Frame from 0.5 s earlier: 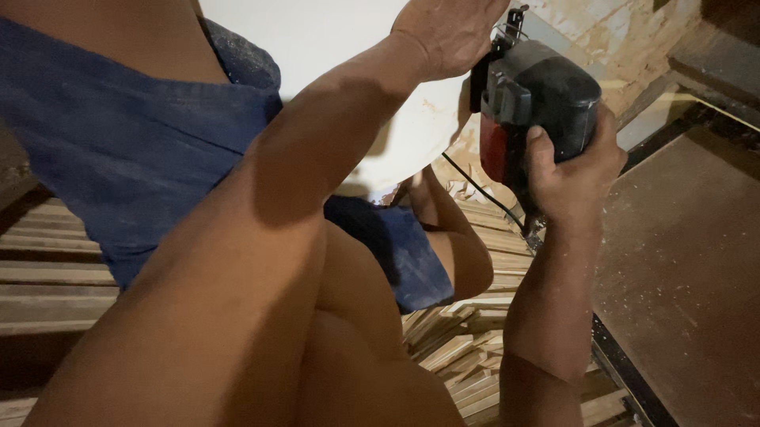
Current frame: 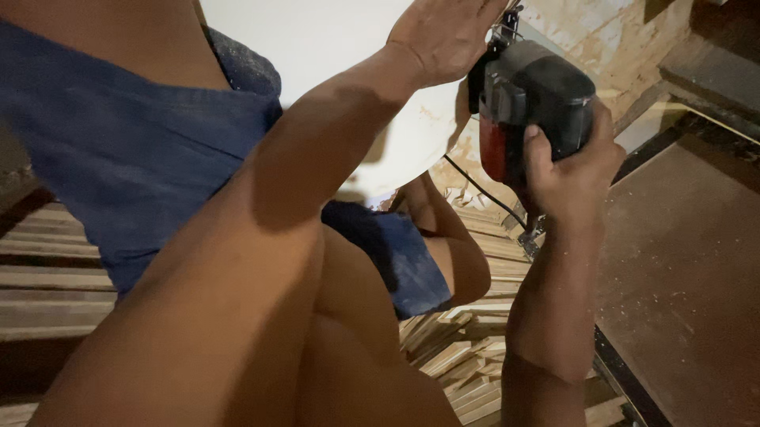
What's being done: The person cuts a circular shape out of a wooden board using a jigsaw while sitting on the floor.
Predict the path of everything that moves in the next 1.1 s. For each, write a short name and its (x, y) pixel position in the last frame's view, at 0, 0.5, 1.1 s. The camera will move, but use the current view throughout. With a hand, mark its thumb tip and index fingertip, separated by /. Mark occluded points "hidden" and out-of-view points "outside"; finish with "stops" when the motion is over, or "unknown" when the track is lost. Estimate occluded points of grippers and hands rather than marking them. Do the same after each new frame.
black and red jigsaw: (531, 109) (556, 124) (506, 246)
right hand: (539, 128)/(571, 100) (565, 142)/(605, 120) (520, 257)/(547, 251)

